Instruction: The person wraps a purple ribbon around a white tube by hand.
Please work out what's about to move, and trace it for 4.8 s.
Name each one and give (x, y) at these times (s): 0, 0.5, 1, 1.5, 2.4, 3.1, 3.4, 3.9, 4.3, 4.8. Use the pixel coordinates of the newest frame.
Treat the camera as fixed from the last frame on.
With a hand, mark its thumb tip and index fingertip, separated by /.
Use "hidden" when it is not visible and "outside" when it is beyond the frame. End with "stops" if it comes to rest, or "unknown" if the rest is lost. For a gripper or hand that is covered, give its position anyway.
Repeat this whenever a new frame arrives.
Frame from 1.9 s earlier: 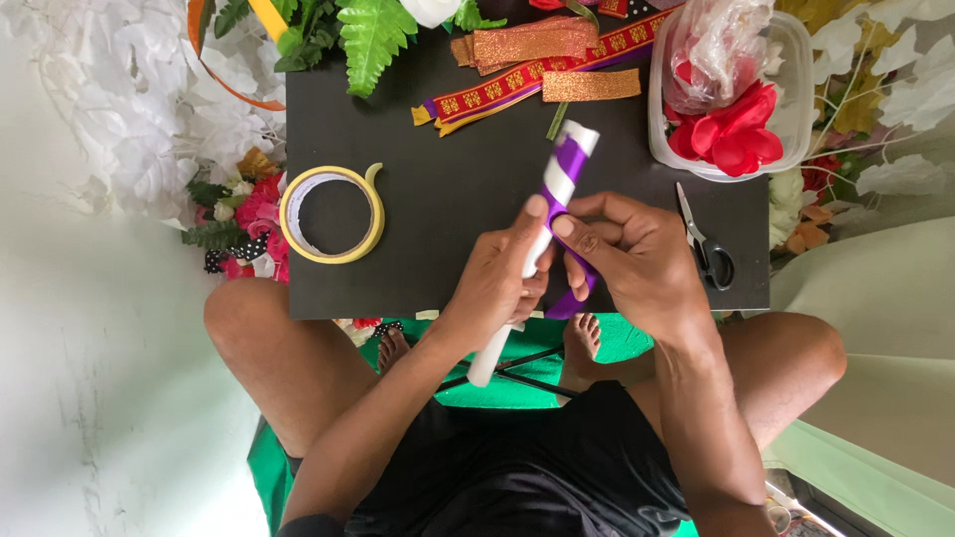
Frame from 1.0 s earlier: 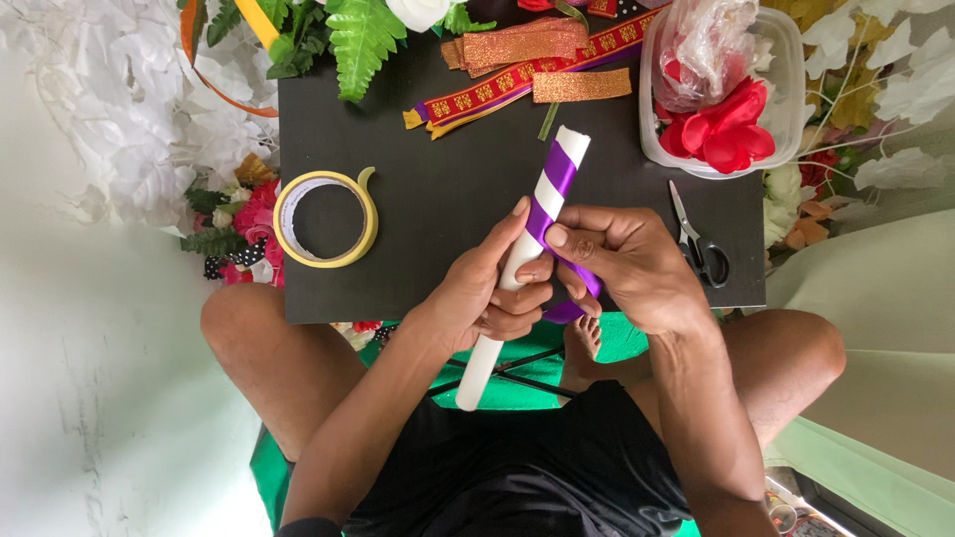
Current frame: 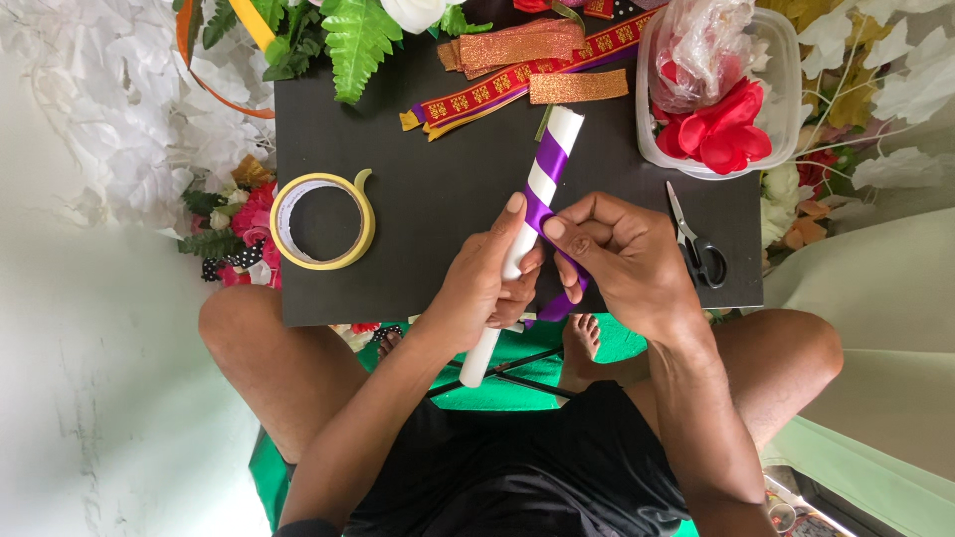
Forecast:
white tube: (519, 248) (521, 250) (524, 256) (529, 237) (523, 236) (522, 237) (524, 239) (541, 230) (519, 219) (523, 226)
left hand: (515, 192)/(526, 270) (513, 193)/(524, 271) (514, 197)/(527, 277) (534, 207)/(544, 269) (512, 193)/(530, 264) (519, 197)/(531, 265) (518, 194)/(530, 270) (545, 210)/(555, 274) (515, 191)/(524, 265) (512, 190)/(521, 268)
right hand: (551, 229)/(541, 234) (547, 228)/(544, 238) (548, 233)/(536, 236) (547, 217)/(533, 217) (544, 221)/(541, 232) (541, 221)/(540, 232) (544, 225)/(533, 220) (553, 217)/(540, 219) (545, 221)/(536, 225) (547, 223)/(538, 234)

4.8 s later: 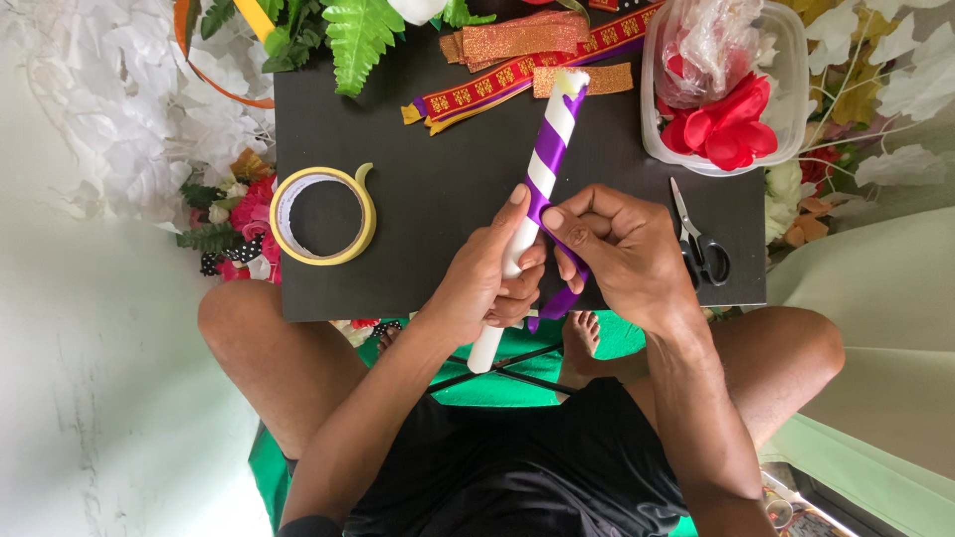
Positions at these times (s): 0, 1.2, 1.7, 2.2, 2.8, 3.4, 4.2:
white tube: (527, 221) (541, 212) (531, 203) (534, 210) (547, 214) (535, 192) (536, 199)
left hand: (516, 184)/(524, 263) (535, 199)/(542, 265) (520, 183)/(528, 259) (516, 183)/(525, 263) (528, 191)/(552, 274) (524, 189)/(535, 260) (515, 183)/(524, 266)

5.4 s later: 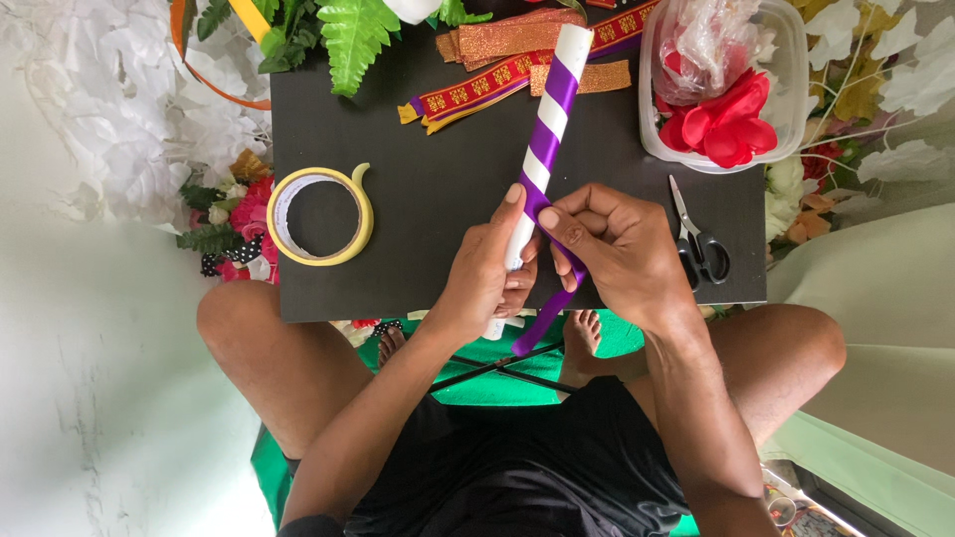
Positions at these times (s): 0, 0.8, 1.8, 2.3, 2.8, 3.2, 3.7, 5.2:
white tube: (534, 182) (541, 184) (552, 175) (526, 166) (531, 174) (535, 178) (570, 162) (546, 149)
purple satin ribbon: (536, 198) (538, 202) (545, 203) (528, 197) (527, 206) (528, 209) (555, 196) (537, 191)
left hand: (516, 187)/(531, 259) (518, 189)/(528, 265) (525, 189)/(550, 270) (509, 186)/(528, 253) (503, 178)/(518, 257) (501, 182)/(518, 263) (532, 193)/(561, 270) (511, 180)/(519, 265)

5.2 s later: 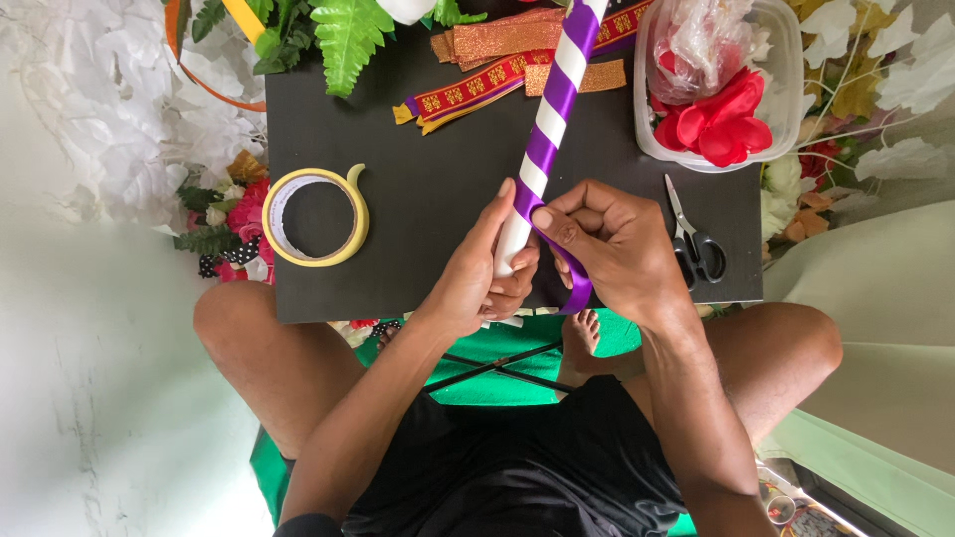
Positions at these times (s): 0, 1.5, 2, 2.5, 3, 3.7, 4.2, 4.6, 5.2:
white tube: (540, 149) (539, 146) (541, 149) (548, 151) (562, 138) (540, 142) (552, 146) (566, 132) (537, 132)
purple satin ribbon: (531, 191) (530, 192) (539, 153) (545, 162) (553, 154) (535, 152) (544, 166) (556, 154) (531, 151)
left hand: (505, 180)/(514, 265) (509, 183)/(520, 260) (498, 183)/(512, 264) (507, 187)/(519, 272) (524, 200)/(535, 263) (494, 176)/(512, 255) (504, 186)/(519, 273) (531, 202)/(550, 261) (507, 183)/(516, 256)
right hand: (543, 218)/(542, 226) (541, 218)/(534, 227) (539, 223)/(538, 233) (541, 229)/(527, 223) (538, 217)/(528, 213) (538, 218)/(536, 229) (541, 229)/(527, 222) (547, 210)/(534, 209) (537, 216)/(532, 223)

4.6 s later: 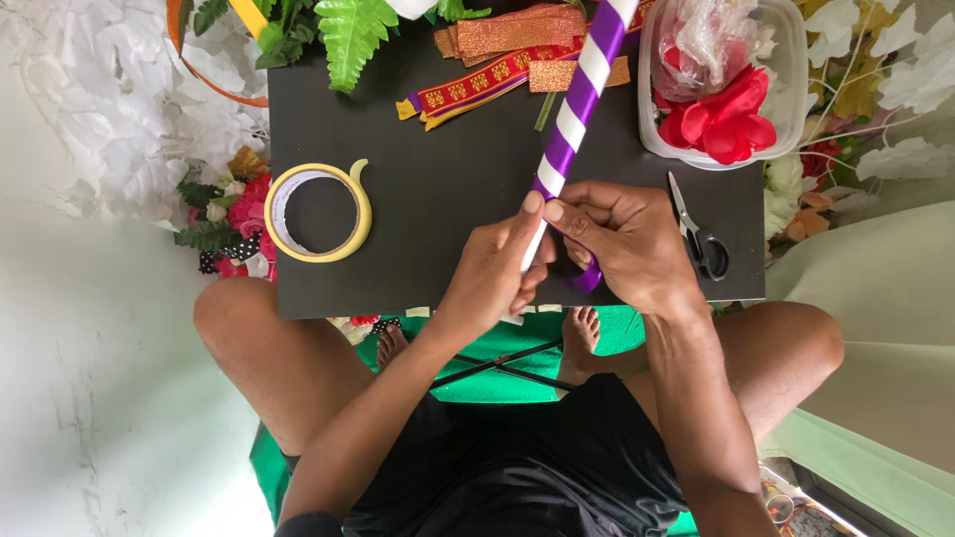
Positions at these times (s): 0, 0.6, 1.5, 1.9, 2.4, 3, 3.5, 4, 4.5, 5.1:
white tube: (570, 128) (541, 128) (572, 139) (524, 156) (436, 125) (425, 140) (442, 160) (446, 189) stops
purple satin ribbon: (560, 151) (535, 147) (565, 173) (524, 165) (457, 150) (430, 142) (445, 161) (440, 186) (442, 190) (443, 194)
left hand: (534, 198)/(552, 258) (511, 179)/(518, 253) (550, 217)/(556, 218) (542, 251)/(537, 238) (484, 177)/(492, 171) (496, 192)/(490, 178) (517, 197)/(509, 186) (495, 178)/(500, 200) (496, 173)/(509, 191) (500, 193)/(501, 191)
right hand: (550, 207)/(537, 206) (540, 212)/(535, 219) (563, 233)/(550, 224) (540, 262)/(533, 256) (580, 200)/(533, 253) (527, 196)/(522, 190) (535, 186)/(541, 196) (525, 188)/(534, 200) (531, 192)/(536, 195) (532, 196)/(538, 203)

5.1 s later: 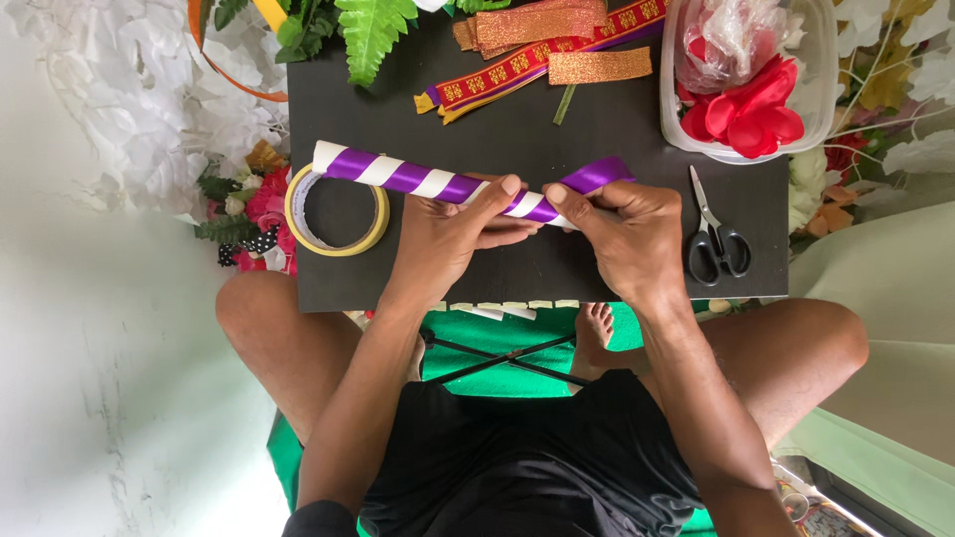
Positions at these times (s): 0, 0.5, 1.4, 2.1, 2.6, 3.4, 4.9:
left hand: (521, 188)/(521, 186) (522, 173)/(525, 188) (528, 191)/(530, 202) (537, 191)/(535, 190) (538, 196)/(536, 202) (524, 186)/(519, 193) (532, 179)/(537, 184)

